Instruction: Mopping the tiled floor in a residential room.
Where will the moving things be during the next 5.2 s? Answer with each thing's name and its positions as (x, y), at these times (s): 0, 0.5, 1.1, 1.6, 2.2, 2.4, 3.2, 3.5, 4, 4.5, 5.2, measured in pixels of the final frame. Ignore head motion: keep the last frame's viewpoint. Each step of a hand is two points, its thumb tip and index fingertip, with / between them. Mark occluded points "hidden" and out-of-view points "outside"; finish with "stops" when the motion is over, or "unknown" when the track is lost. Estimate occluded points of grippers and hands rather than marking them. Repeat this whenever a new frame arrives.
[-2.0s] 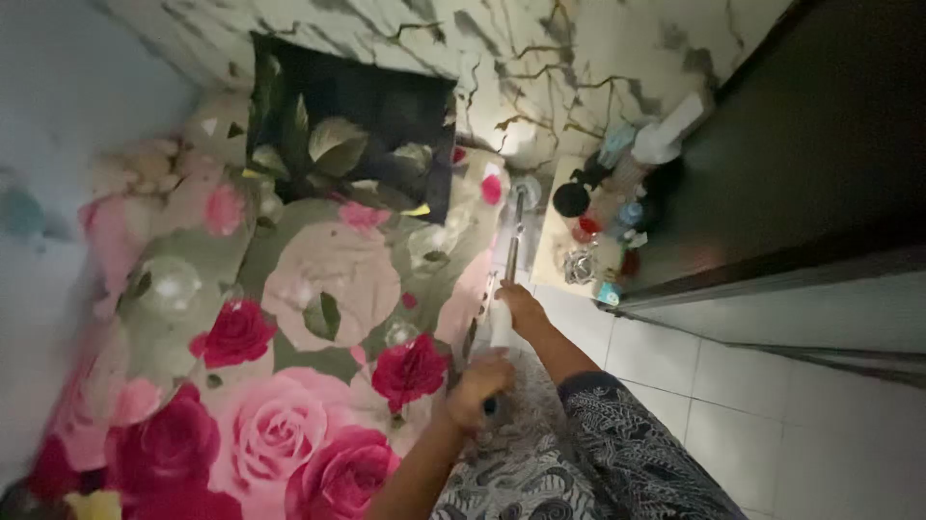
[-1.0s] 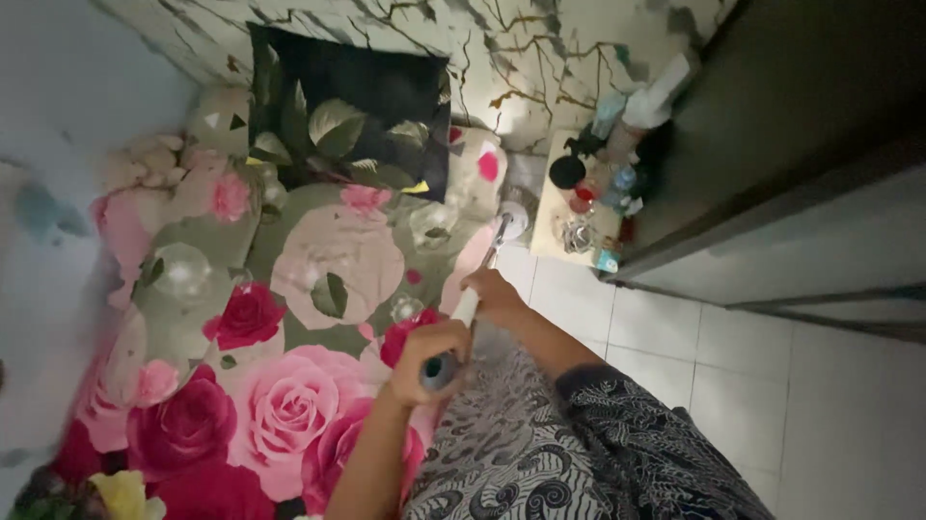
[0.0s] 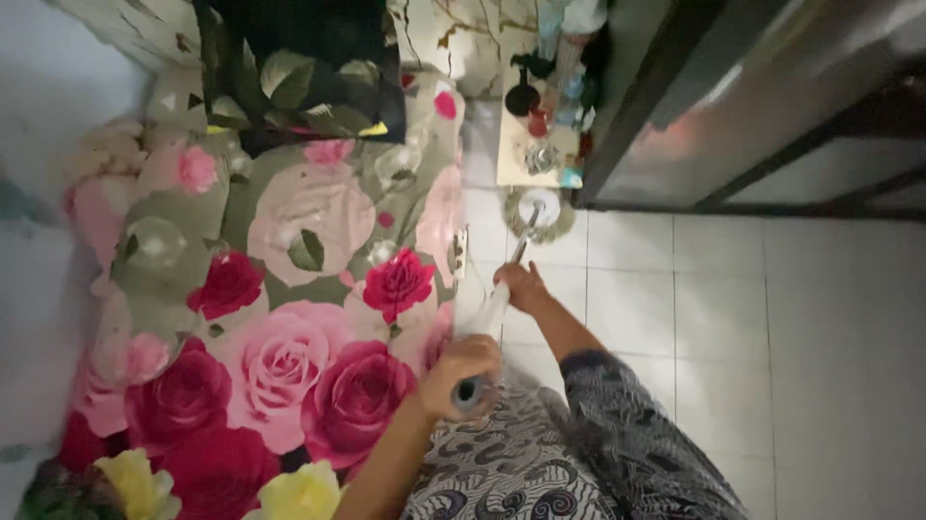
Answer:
spin mop with white handle and round head: (515, 261) (487, 400) (463, 353) (464, 379) (433, 511) outside outside outside outside (557, 498) (604, 419)
left hand: (495, 400)/(486, 382) outside outside outside outside outside outside outside outside outside (545, 464)/(551, 458)
right hand: (498, 296)/(496, 284) (456, 423)/(452, 409) (460, 359)/(451, 349) (459, 399)/(449, 384) (403, 494)/(403, 473) outside/(362, 512) outside outside outside (502, 472)/(499, 462) (547, 426)/(565, 390)

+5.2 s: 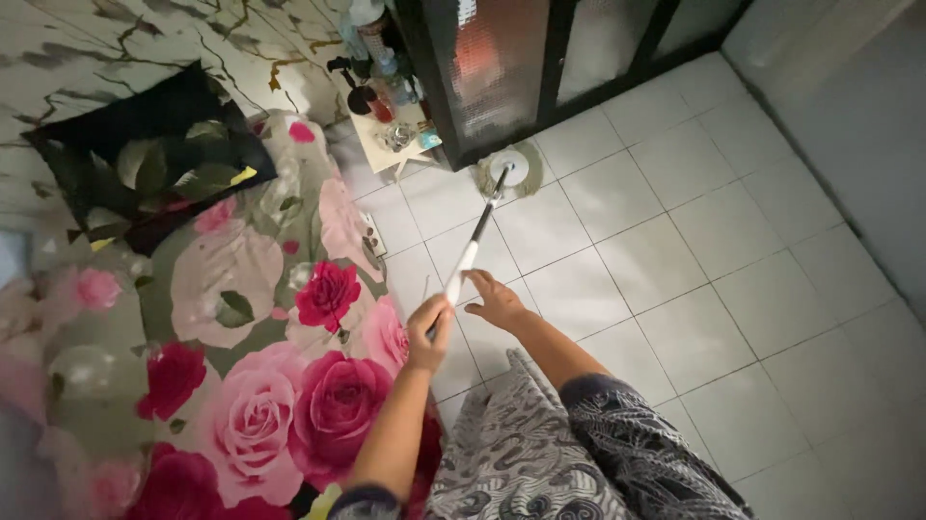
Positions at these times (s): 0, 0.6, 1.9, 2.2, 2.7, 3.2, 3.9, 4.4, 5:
spin mop with white handle and round head: (470, 253) (444, 266) (429, 209) (501, 177) (644, 213) (639, 375) (602, 383) (711, 338) (702, 398)
left hand: (445, 311)/(448, 304) (418, 344)/(422, 340) (437, 264)/(441, 255) (491, 228)/(497, 220) (617, 259)/(626, 260) (561, 378)/(569, 378) (539, 458)/(550, 451) (708, 417)/(720, 416) (706, 486)/(707, 484)
right hand: (464, 308)/(463, 272) (441, 299)/(436, 283) (426, 257)/(421, 251) (484, 229)/(483, 225) (604, 241)/(610, 231) (582, 362)/(583, 350) (521, 378)/(525, 367) (627, 332)/(630, 327) (602, 397)/(609, 384)

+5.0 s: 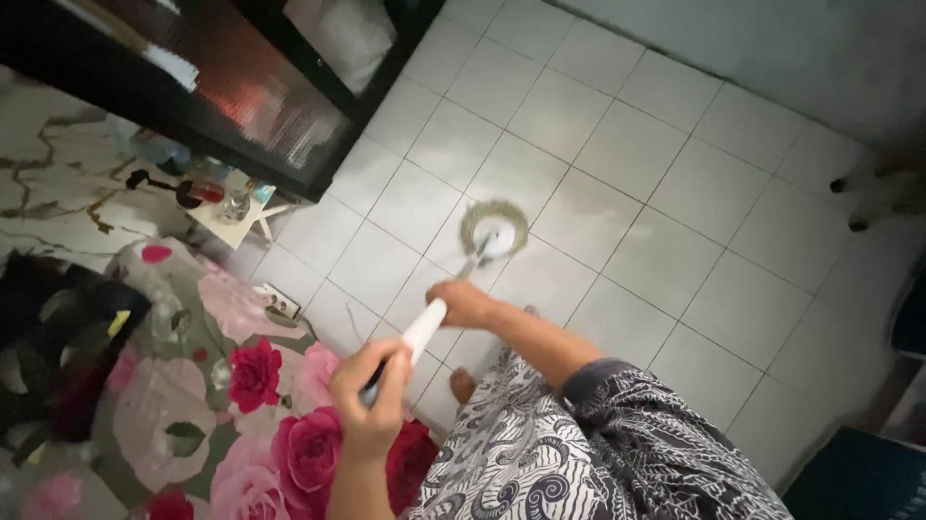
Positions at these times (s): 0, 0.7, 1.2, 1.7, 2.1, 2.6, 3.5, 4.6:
spin mop with white handle and round head: (460, 279) (475, 367) (656, 513) outside outside outside outside outside
left hand: (397, 356)/(402, 353) outside outside outside outside outside outside outside
right hand: (431, 323)/(432, 309) (451, 387)/(453, 379) (594, 473)/(594, 460) outside outside outside (923, 508)/outside outside/(873, 507)

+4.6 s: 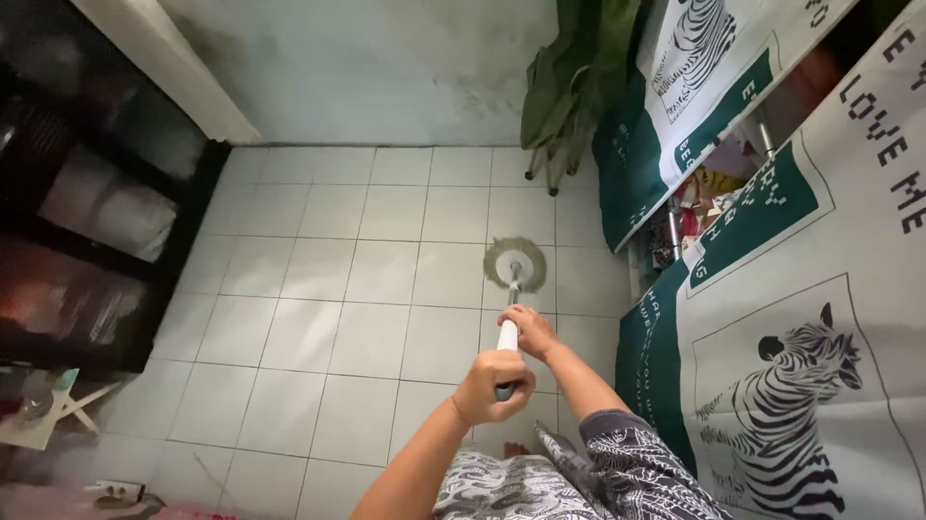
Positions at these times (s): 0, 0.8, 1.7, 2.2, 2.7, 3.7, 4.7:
spin mop with white handle and round head: (512, 306) (521, 488) outside outside (197, 519) (197, 493) outside
left hand: (523, 386)/(522, 385) (445, 505)/(457, 493) outside outside outside outside outside
right hand: (506, 334)/(501, 324) (525, 484)/(528, 456) outside (359, 514)/(351, 511) outside/(223, 507) (223, 483)/(235, 467) outside

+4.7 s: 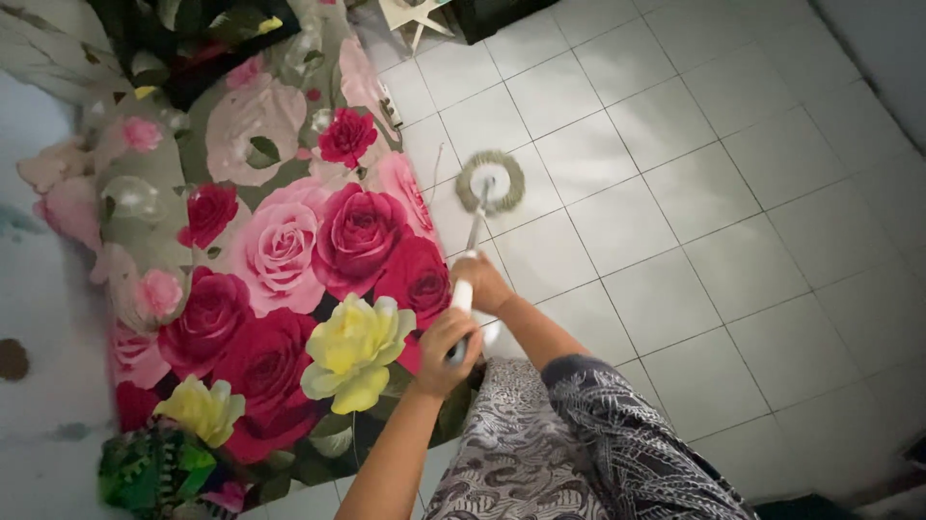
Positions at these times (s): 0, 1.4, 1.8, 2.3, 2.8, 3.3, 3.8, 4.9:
spin mop with white handle and round head: (469, 256) outside outside outside outside outside outside outside
left hand: (479, 331)/(473, 328) outside outside outside outside outside outside outside
right hand: (454, 292)/(455, 282) (536, 511)/(546, 509) outside outside/(469, 512) outside (480, 517)/(525, 517) outside outside

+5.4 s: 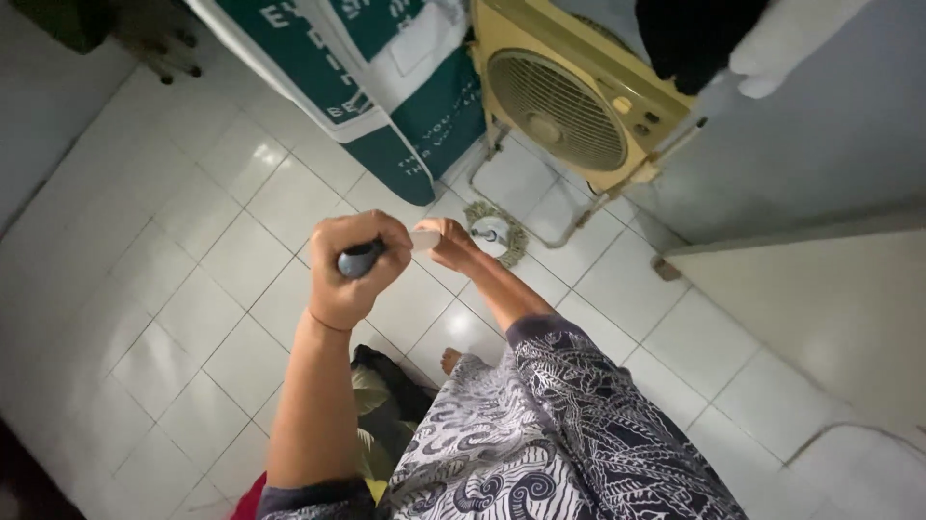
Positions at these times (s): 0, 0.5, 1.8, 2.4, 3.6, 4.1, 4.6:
spin mop with white handle and round head: (435, 238) (432, 264) (487, 237) (467, 209) (490, 218) (510, 241) (526, 255)
left hand: (393, 261)/(401, 254) (369, 272)/(379, 260) (483, 251)/(481, 237) (497, 236)/(500, 229) (473, 277)/(467, 273) (488, 301)/(491, 297) (516, 328)/(520, 319)
right hand: (427, 245)/(415, 237) (425, 276)/(414, 266) (471, 250)/(467, 237) (434, 226)/(442, 216) (479, 222)/(477, 220) (495, 246)/(494, 233) (505, 270)/(508, 256)

